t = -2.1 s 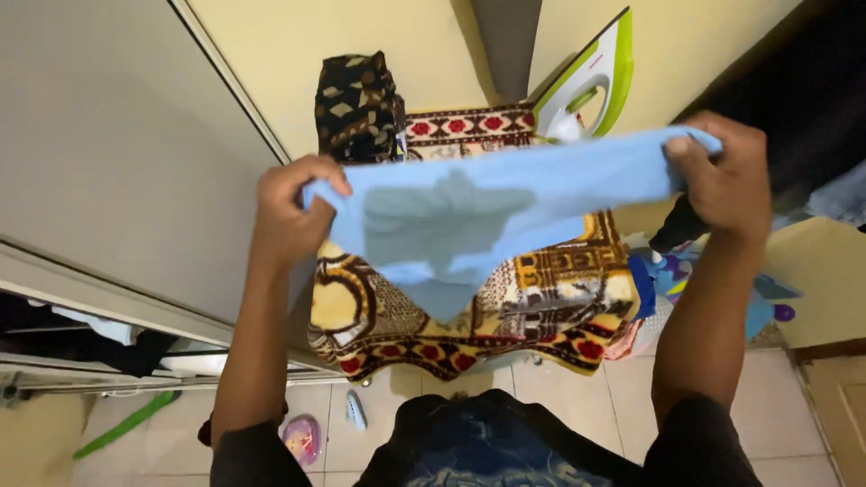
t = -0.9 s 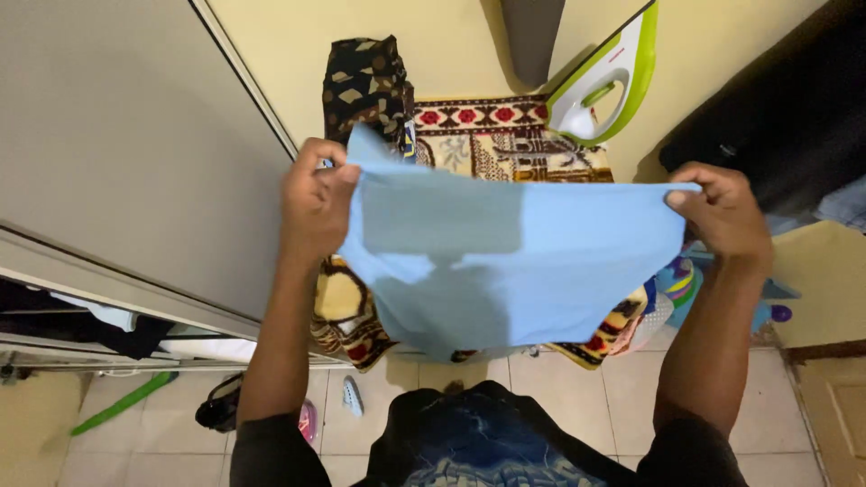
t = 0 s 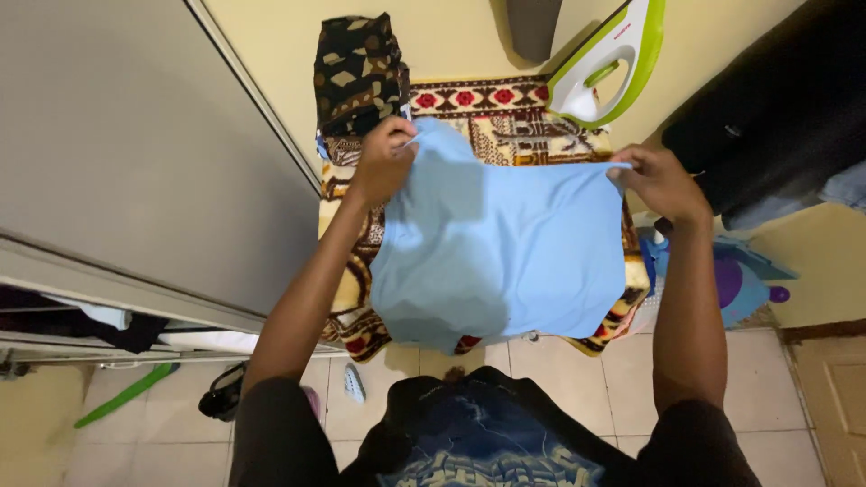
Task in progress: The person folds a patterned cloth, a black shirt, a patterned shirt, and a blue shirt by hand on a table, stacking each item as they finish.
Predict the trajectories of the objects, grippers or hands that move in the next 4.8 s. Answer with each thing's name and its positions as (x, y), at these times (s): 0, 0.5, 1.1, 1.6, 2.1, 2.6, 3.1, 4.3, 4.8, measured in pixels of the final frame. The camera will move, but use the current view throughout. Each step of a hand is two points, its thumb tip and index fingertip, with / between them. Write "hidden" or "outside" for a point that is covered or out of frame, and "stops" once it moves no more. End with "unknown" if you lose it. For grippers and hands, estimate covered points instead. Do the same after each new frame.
light blue Stitch T-shirt: (495, 246) (493, 273) (490, 240) (492, 241) (489, 258) (493, 255) (491, 249) (489, 223) (485, 218)
left hand: (417, 146)/(417, 139) (400, 202)/(400, 194) (375, 144)/(350, 174) (382, 165)/(365, 177) (427, 233)/(426, 197) (412, 213)/(419, 197) (381, 220)/(399, 216) (393, 196)/(403, 187) (374, 197)/(374, 177)
right hand: (610, 179)/(610, 177) (598, 221)/(602, 208) (604, 156)/(606, 157) (587, 161)/(600, 168) (537, 223)/(542, 182) (474, 350)/(414, 309) (456, 316)/(443, 307) (591, 270)/(586, 254) (595, 212)/(602, 208)

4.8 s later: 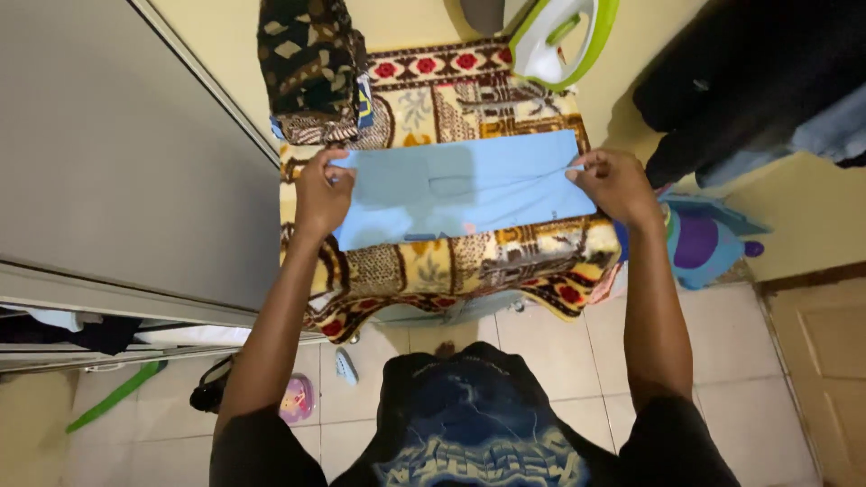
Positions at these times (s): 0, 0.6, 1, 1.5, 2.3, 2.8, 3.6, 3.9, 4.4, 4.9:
light blue Stitch T-shirt: (460, 188) (461, 192) (464, 189) (483, 184) (434, 184) (421, 188) (421, 187) (423, 190) (426, 193) (436, 129)
left hand: (346, 173)/(344, 153) (349, 182)/(350, 168) (416, 206)/(408, 165) (418, 202)/(402, 155) (338, 134)/(369, 138) (376, 163)/(379, 158) (382, 174)/(348, 124) (410, 203)/(404, 165) (450, 149)/(439, 139) (449, 52)/(437, 60)
right hand: (571, 175)/(578, 171) (575, 187)/(588, 176) (565, 166)/(593, 173) (591, 149)/(601, 155) (456, 120)/(452, 108) (436, 161)/(451, 148) (464, 167)/(494, 182) (474, 202)/(496, 217) (462, 170)/(478, 183) (490, 140)/(481, 135)

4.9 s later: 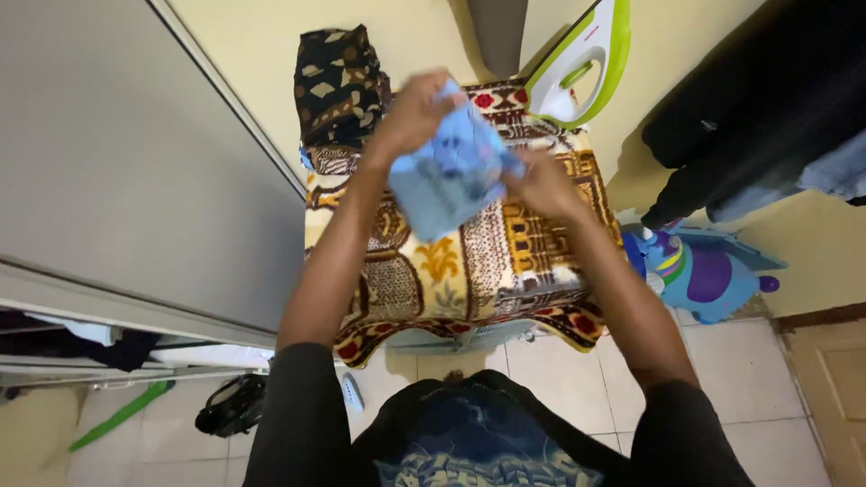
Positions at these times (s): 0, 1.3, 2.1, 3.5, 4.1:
light blue Stitch T-shirt: (449, 165) (454, 207) (456, 196) (337, 89) (333, 81)
left hand: (463, 94)/(451, 101) (407, 165)/(397, 178) (415, 168)/(404, 149) (289, 82)/(286, 60) (290, 75)/(279, 55)
right hand: (501, 175)/(492, 170) (493, 167)/(502, 170) (485, 162)/(492, 135) (358, 76)/(351, 44) (361, 58)/(364, 15)

